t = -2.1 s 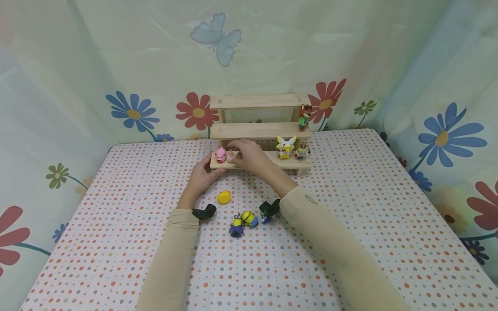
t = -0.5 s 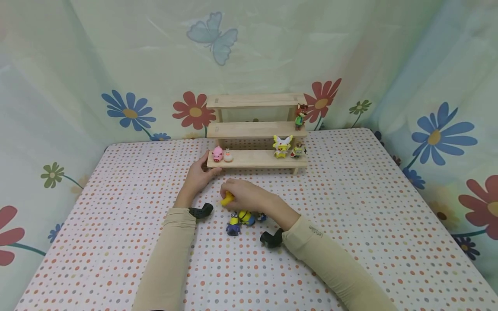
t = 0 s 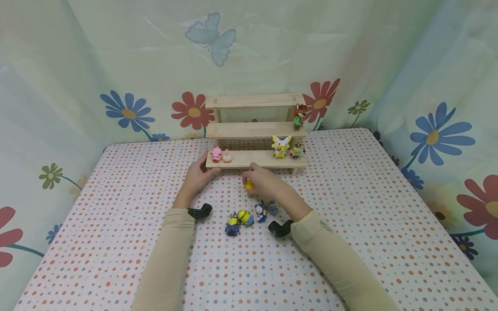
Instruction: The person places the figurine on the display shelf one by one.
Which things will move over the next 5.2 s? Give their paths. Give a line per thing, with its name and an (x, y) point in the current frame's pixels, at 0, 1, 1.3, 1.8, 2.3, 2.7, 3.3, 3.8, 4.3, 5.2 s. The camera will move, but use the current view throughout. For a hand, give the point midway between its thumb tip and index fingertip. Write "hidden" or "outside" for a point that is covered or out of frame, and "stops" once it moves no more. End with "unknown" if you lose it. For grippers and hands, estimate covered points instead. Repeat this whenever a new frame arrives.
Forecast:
yellow duck figurine: (249, 184) (251, 186) (250, 186) (249, 183) (246, 164) (243, 159) (240, 158) stops
right hand: (256, 191) (260, 188) (259, 188) (258, 185) (257, 166) (253, 159) (250, 158) (249, 157) (250, 156) (237, 212)

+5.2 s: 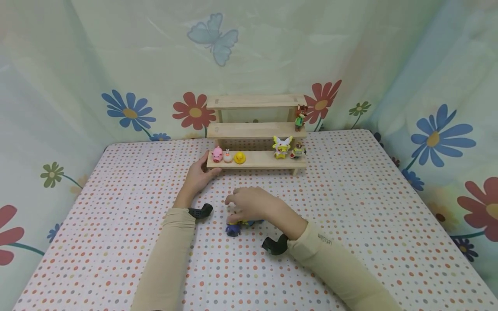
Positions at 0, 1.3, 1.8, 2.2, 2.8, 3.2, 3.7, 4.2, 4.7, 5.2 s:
minion figurine in dark outfit: (233, 227) (233, 214) (234, 206) (233, 199) (250, 168) (258, 158) (256, 155) (252, 152) stops
right hand: (237, 212) (240, 216) (241, 208) (240, 199) (257, 168) (265, 158) (262, 154) (259, 151) stops

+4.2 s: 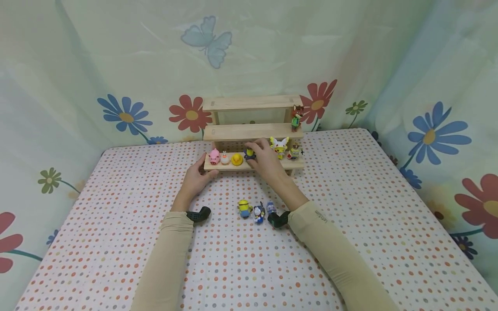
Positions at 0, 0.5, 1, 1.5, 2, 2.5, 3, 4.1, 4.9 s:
minion figurine in blue overalls: (244, 208) (244, 208) (244, 208) (244, 208) (244, 208) (244, 208) (244, 208) (241, 208) (244, 194)
right hand: (256, 153) (257, 152) (256, 151) (256, 151) (256, 150) (257, 152) (258, 150) (247, 210) (252, 196)

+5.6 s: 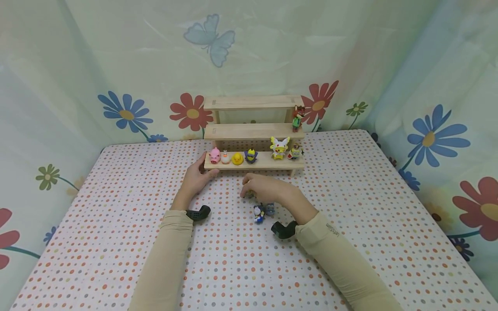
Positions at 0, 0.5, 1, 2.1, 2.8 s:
minion figurine in blue overalls: (250, 194) (248, 192) (245, 190) (214, 121) (213, 125)
right hand: (259, 195) (257, 197) (252, 192) (221, 119) (221, 123)

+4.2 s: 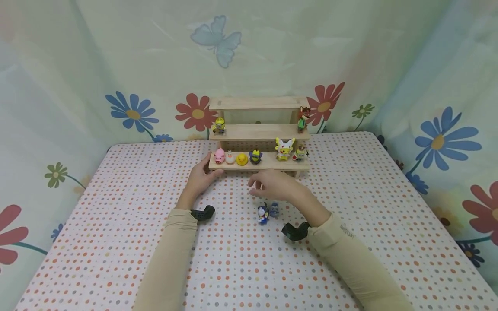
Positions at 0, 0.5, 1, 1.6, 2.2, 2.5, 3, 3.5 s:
black, white and blue Kuromi figurine: (263, 214) (263, 214) (263, 214) (259, 197) (258, 189) (256, 186) (250, 144) (238, 123)
right hand: (260, 191) (269, 208) (270, 212) (265, 197) (265, 188) (264, 185) (259, 140) (247, 121)

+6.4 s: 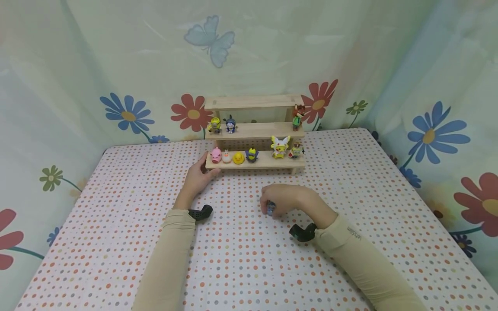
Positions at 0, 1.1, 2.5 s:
small pale blue figurine: (270, 208) (263, 184) (244, 124)
right hand: (281, 216) (271, 185) (251, 125)

